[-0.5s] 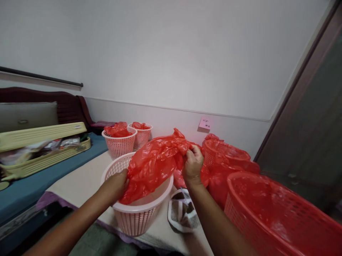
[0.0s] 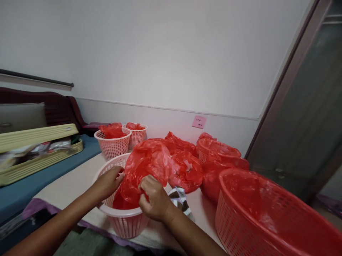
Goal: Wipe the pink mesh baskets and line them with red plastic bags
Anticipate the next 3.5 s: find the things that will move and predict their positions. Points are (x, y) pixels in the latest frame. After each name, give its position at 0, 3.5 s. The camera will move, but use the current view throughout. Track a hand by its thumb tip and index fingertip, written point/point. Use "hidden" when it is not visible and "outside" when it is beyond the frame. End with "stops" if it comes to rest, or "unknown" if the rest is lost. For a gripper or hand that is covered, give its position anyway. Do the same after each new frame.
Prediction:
pink mesh basket: (127, 201) (125, 207)
red plastic bag: (143, 171) (127, 195)
left hand: (127, 172)/(126, 173) (118, 223)/(117, 222)
right hand: (145, 196)/(143, 196) (161, 184)/(162, 172)

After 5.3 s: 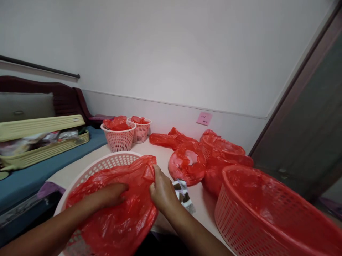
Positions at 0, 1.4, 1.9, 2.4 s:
pink mesh basket: (107, 210) (108, 210) (107, 213) (114, 210)
red plastic bag: (119, 205) (111, 205) (112, 207) (120, 203)
left hand: (133, 193)/(132, 194) (123, 151)/(117, 155) unknown
right hand: (155, 185)/(154, 166) (158, 189)/(154, 173) (159, 186)/(155, 170) (163, 183)/(158, 171)

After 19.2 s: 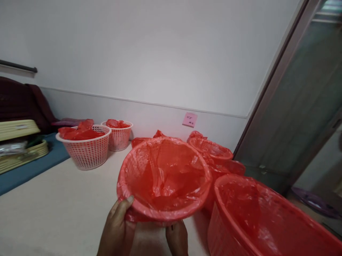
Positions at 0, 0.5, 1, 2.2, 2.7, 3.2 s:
pink mesh basket: hidden hidden (151, 179) (177, 174) (178, 172) (181, 173)
red plastic bag: hidden hidden (149, 169) (177, 162) (180, 162) (184, 163)
right hand: (171, 217)/(167, 216) (165, 228)/(160, 228) (164, 227)/(159, 225) (159, 220)/(161, 216) (166, 225)/(162, 227) (165, 222)/(161, 225)

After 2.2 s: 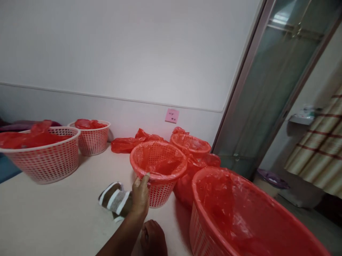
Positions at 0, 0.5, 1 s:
left hand: (149, 172)/(150, 172) (144, 177)/(148, 181) (106, 216)/(103, 224)
right hand: (139, 227)/(142, 221) (148, 230)/(144, 234) (146, 228)/(142, 231)

